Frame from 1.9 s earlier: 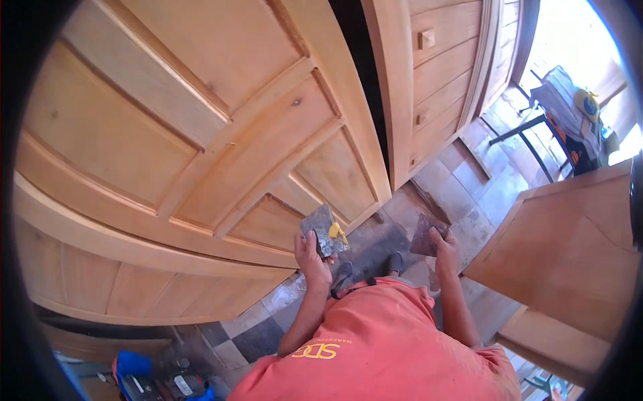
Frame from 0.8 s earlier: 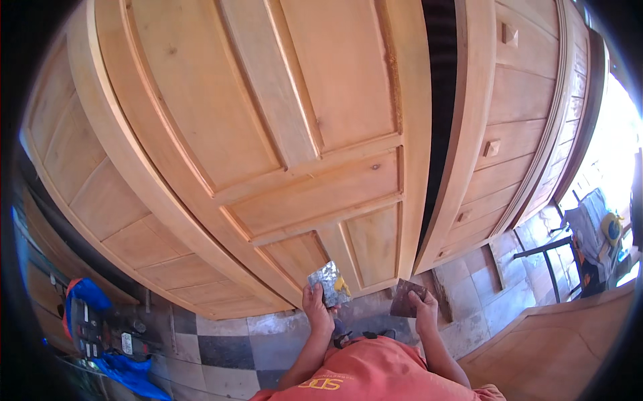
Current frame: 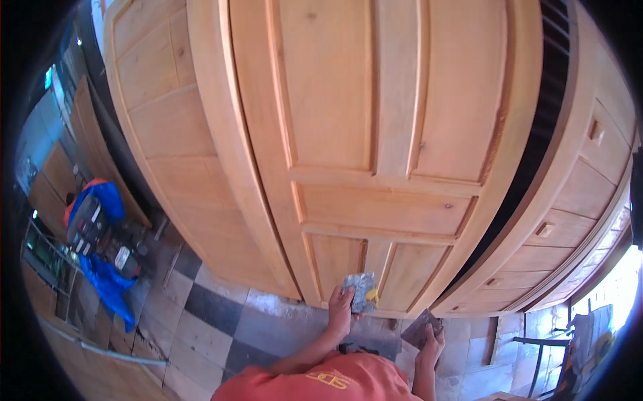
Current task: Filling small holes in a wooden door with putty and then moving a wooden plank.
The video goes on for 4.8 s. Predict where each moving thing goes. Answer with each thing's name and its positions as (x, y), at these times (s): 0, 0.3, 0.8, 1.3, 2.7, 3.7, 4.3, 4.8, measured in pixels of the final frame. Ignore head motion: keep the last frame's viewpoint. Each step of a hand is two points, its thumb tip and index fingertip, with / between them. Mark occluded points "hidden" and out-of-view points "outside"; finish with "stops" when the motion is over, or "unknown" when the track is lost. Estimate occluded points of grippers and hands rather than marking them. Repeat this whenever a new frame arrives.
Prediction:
metal scraper blade with yellow putty: (360, 292) (360, 291) (344, 289) (333, 286) (341, 289) stops
left hand: (351, 285)/(354, 285) (351, 283)/(353, 284) (333, 282)/(336, 286) (322, 281)/(324, 282) (330, 283)/(330, 285) (331, 283)/(334, 283) (333, 284)/(334, 282) (330, 282)/(331, 276)

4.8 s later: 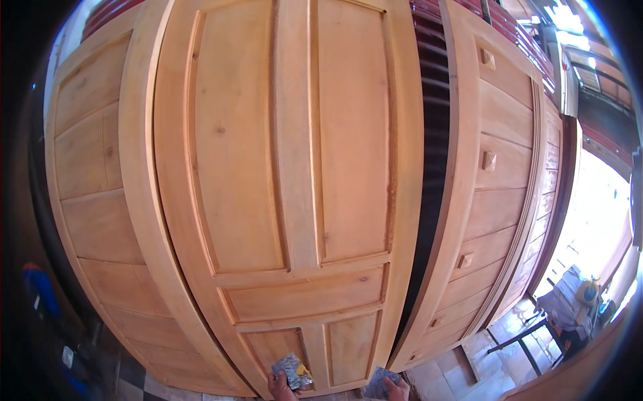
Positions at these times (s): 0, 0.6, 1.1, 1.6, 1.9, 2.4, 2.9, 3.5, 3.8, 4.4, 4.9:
metal scraper blade with yellow putty: (291, 372) (289, 373) (288, 374) (285, 370) (290, 372) (311, 371) (346, 372) (369, 381) (336, 389) outside outside
plain dark metal scraper blade: (381, 384) (378, 383) (379, 386) (376, 382) (363, 385) (349, 385) (384, 387) (420, 399) outside outside outside
left hand: (278, 372)/(277, 366) (278, 369)/(282, 368) (278, 371)/(281, 369) (274, 369)/(279, 371) (280, 370)/(282, 370) (299, 368)/(301, 367) (336, 366)/(337, 368) (360, 374)/(361, 375) (328, 384)/(328, 388) outside outside
right hand: (388, 380)/(385, 378) (384, 375)/(380, 373) (382, 377)/(381, 373) (381, 376)/(381, 372) (361, 386)/(355, 382) outside/(339, 389) outside/(373, 388) (421, 400)/(420, 396) outside/(417, 400) outside outside

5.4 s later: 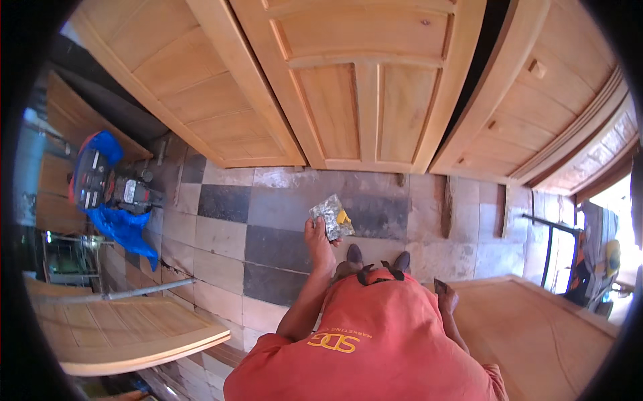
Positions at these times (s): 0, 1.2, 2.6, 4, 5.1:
metal scraper blade with yellow putty: (332, 218) (363, 222) (362, 223) (353, 217) (361, 208)
plain dark metal scraper blade: (441, 288) hidden (449, 277) (454, 277) (371, 217)
left hand: (319, 215)/(323, 217) (350, 218)/(353, 217) (348, 221)/(351, 221) (336, 222)/(336, 220) (347, 197)/(352, 194)
right hand: (439, 281)/(442, 281) (448, 260)/(451, 255) (444, 269)/(447, 263) (447, 270)/(450, 269) (382, 202)/(375, 206)

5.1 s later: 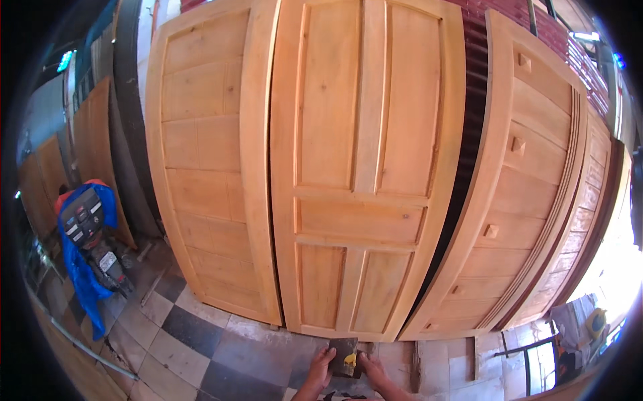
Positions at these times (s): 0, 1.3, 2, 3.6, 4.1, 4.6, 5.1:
metal scraper blade with yellow putty: (344, 357) (346, 308) (335, 318) (383, 349) (387, 353) (389, 353) (395, 354)
plain dark metal scraper blade: (351, 365) (357, 316) (346, 326) (389, 361) (393, 365) (394, 365) (404, 365)
left hand: (334, 347)/(337, 346) (337, 304)/(339, 303) (326, 314)/(326, 313) (381, 342)/(382, 339) (384, 348)/(386, 346) (385, 348)/(387, 346) (390, 349)/(391, 347)
right hand: (361, 353)/(354, 357) (437, 201)/(430, 203) (412, 345)/(412, 350) outside outside outside outside

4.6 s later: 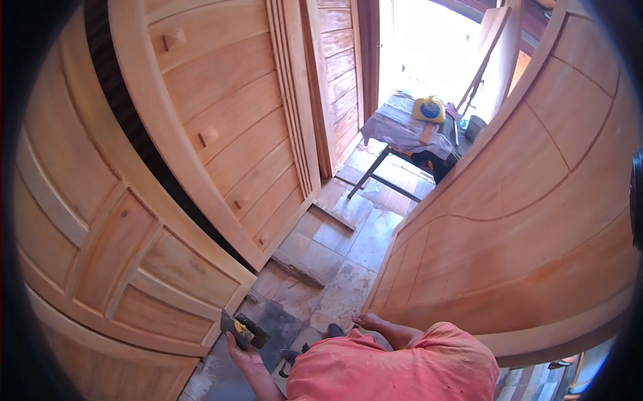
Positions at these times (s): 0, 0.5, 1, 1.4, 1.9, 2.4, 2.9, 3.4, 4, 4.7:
left hand: (226, 331)/(230, 323) (229, 329)/(230, 324) (227, 332)/(228, 328) (223, 335)/(225, 330) (225, 334)/(225, 328) (222, 337)/(223, 331) stops
right hand: (351, 317)/(356, 319) (353, 315)/(359, 315) (347, 308)/(354, 310) (346, 314)/(354, 315) (346, 311)/(354, 313) (346, 313)/(351, 314) (345, 313)/(352, 314) (330, 308)/(339, 310) (318, 305)/(327, 307) (311, 304)/(319, 306)

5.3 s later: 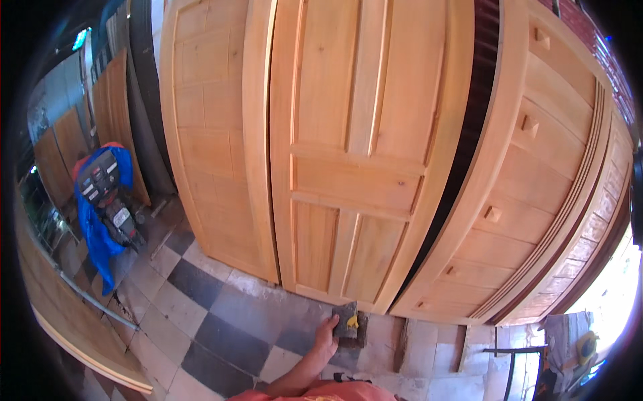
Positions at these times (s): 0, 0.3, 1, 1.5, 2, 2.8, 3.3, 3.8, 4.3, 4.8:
metal scraper blade with yellow putty: (346, 320) (345, 316) (345, 319) (344, 317) (346, 320) (366, 329) (386, 346) (394, 342) (398, 339) (405, 345)
plain dark metal scraper blade: (355, 331) (355, 327) (355, 332) (355, 331) (371, 336) (412, 350) (420, 346) (415, 348) (415, 348) (421, 357)
left hand: (337, 314)/(342, 314) (337, 310)/(342, 309) (337, 312)/(343, 311) (335, 311)/(339, 311) (339, 313)/(342, 313) (362, 326)/(359, 321) (381, 343)/(381, 338) (395, 348)/(396, 338) (395, 343)/(400, 338) (404, 352)/(405, 345)
right hand: (393, 379)/(391, 384) (394, 390)/(391, 397) (396, 395)/outside (399, 359)/(393, 356) (377, 344)/(374, 342) (414, 354)/(414, 351) (422, 358)/(426, 350) (413, 359)/(414, 347) (405, 361)/(409, 349) (424, 369)/(440, 360)

